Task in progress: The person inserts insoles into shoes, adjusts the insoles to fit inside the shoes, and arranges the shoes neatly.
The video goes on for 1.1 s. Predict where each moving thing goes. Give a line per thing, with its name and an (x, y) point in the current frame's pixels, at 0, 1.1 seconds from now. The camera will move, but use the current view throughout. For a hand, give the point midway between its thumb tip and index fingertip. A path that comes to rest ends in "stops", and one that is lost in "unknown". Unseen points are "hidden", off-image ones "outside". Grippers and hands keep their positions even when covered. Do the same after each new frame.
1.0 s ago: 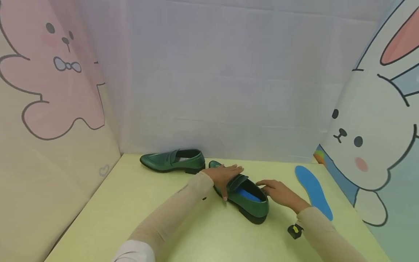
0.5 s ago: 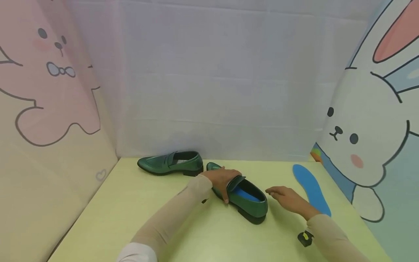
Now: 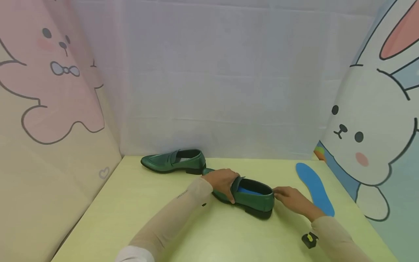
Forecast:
green leather loafer: (242, 196) (221, 195)
left hand: (237, 191) (216, 191)

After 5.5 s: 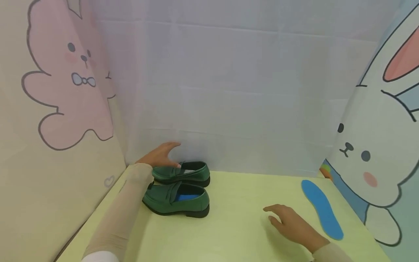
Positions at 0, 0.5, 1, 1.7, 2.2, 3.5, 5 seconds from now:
green leather loafer: (181, 174) (181, 174) (184, 173) (183, 173) (184, 173) (197, 160) (248, 179)
left hand: (180, 156) (179, 164) (180, 170) (180, 171) (179, 171) (193, 162) (241, 177)

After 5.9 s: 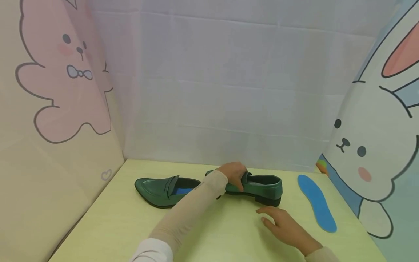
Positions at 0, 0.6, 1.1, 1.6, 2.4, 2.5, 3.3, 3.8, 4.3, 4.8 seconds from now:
green leather loafer: (250, 187) (250, 190) (249, 190) (249, 191) (247, 193) (246, 194) (247, 195) (247, 199) stops
right hand: (257, 215) (258, 217) (257, 214) (259, 204) (264, 187) (264, 189) (264, 197) (259, 201) (254, 186) (248, 184)

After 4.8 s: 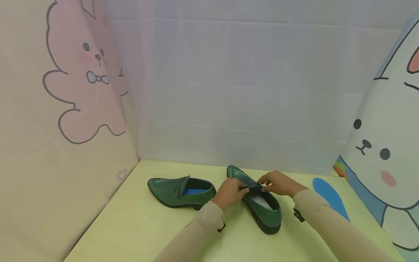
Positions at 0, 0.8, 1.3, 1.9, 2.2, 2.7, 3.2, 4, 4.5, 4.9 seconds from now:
left hand: (247, 189) (244, 182) (244, 181) (246, 185) (245, 191) (248, 194) stops
right hand: (259, 187) (258, 182) (257, 182) (259, 183) (259, 185) (258, 185) (259, 184) (265, 184) (301, 176) (321, 195)

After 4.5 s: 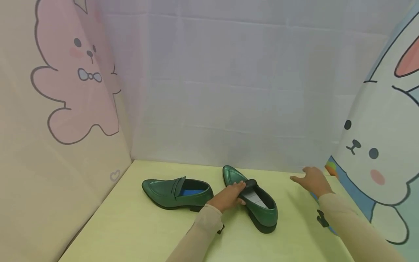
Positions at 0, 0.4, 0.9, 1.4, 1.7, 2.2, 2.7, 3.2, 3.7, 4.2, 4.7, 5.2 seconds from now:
blue insole: (332, 230) (332, 230) (322, 195) (316, 195) (314, 195) (303, 188) (281, 190) (269, 199) (267, 200) (260, 195) (258, 191) (268, 204)
right hand: (296, 176) (315, 194) (319, 200) (318, 200) (317, 200) (307, 189) (294, 189) (285, 196) (279, 198) (269, 196) (260, 194) (253, 192)

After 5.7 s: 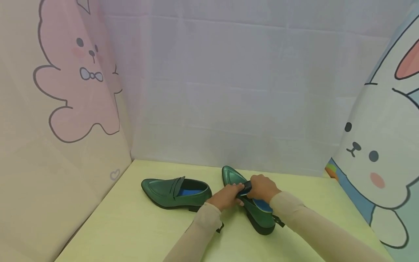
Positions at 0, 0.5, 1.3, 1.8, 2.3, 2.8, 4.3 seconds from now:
blue insole: (261, 205) (257, 203) hidden hidden hidden hidden (247, 197)
right hand: (250, 192) (248, 191) (246, 191) (245, 192) (245, 191) (245, 192) (256, 200)

